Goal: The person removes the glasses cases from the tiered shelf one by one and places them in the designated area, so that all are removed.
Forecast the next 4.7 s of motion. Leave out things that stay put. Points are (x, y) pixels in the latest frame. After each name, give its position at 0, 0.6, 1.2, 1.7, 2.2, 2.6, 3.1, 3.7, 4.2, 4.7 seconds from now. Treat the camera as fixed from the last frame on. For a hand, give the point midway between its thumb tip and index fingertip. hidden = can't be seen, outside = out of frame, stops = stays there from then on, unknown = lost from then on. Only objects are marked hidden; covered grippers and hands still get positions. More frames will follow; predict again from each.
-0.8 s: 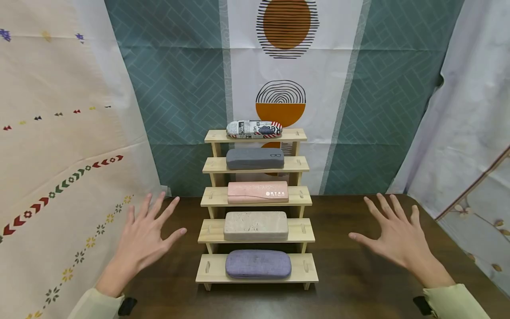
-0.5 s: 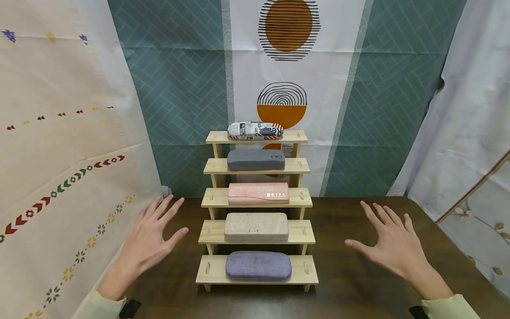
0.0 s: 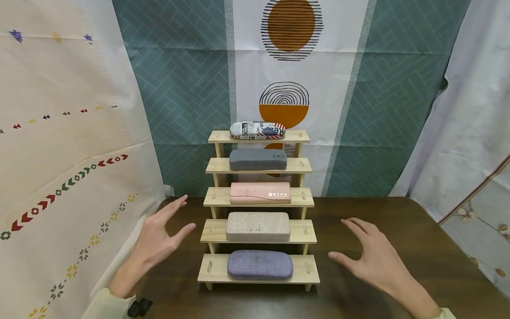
purple glasses case: (260, 264) (260, 264) (260, 264) (260, 264) (262, 265) (262, 266) (263, 266) (264, 265) (266, 267) (272, 268)
left hand: (189, 212) (201, 217) (205, 217) stops
right hand: (333, 237) (293, 266) (280, 267) (275, 266) (276, 266) (273, 266) (271, 266) (271, 266) (272, 267) (279, 268)

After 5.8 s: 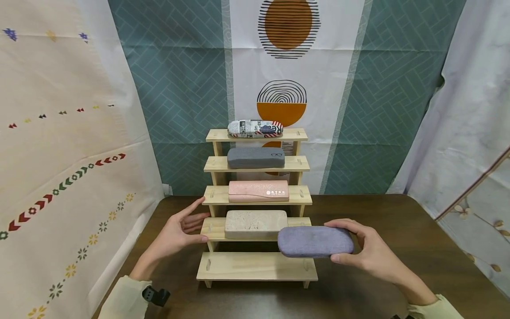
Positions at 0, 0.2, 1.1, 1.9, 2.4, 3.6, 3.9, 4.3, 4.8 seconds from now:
purple glasses case: (316, 242) (324, 235) (350, 213) (342, 208) (337, 209) stops
right hand: (326, 241) (335, 234) (358, 213) (349, 206) (343, 207) stops

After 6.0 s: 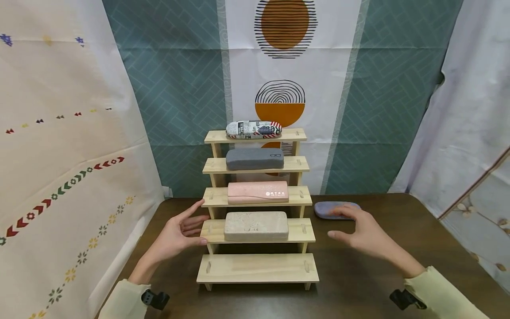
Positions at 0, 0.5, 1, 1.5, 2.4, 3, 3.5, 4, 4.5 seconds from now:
right hand: (325, 224) (291, 230) (278, 225) (273, 223) (265, 224) stops

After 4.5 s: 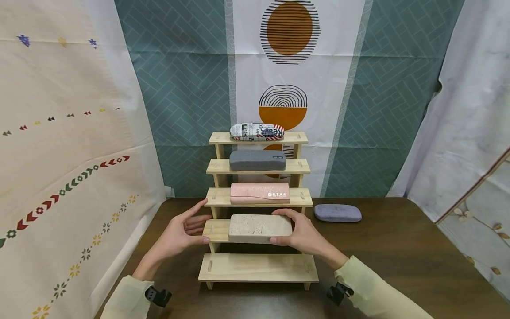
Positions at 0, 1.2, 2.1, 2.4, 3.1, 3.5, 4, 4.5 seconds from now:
beige glasses case: (261, 229) (261, 229) (271, 225) (278, 224) (301, 224) (316, 225) (340, 223) (356, 222)
right hand: (268, 227) (270, 227) (280, 222) (287, 222) (310, 222) (325, 223) (349, 222) (366, 221)

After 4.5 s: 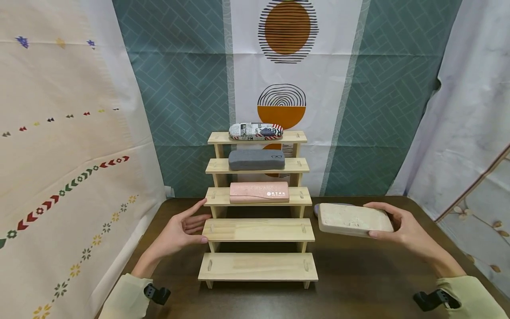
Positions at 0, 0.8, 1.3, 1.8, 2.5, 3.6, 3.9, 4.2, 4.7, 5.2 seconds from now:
beige glasses case: hidden (359, 225) (355, 227) (353, 227) (349, 226) stops
right hand: (365, 220) (368, 225) (363, 227) (360, 226) (356, 225) stops

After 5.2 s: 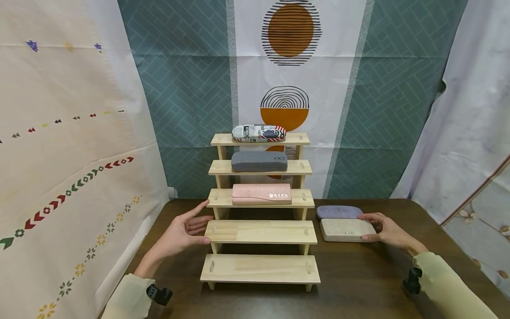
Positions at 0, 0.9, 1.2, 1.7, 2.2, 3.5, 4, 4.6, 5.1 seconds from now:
beige glasses case: (348, 229) (338, 230) stops
right hand: (358, 228) (360, 228) (359, 219) (328, 210) (299, 197) (272, 193) stops

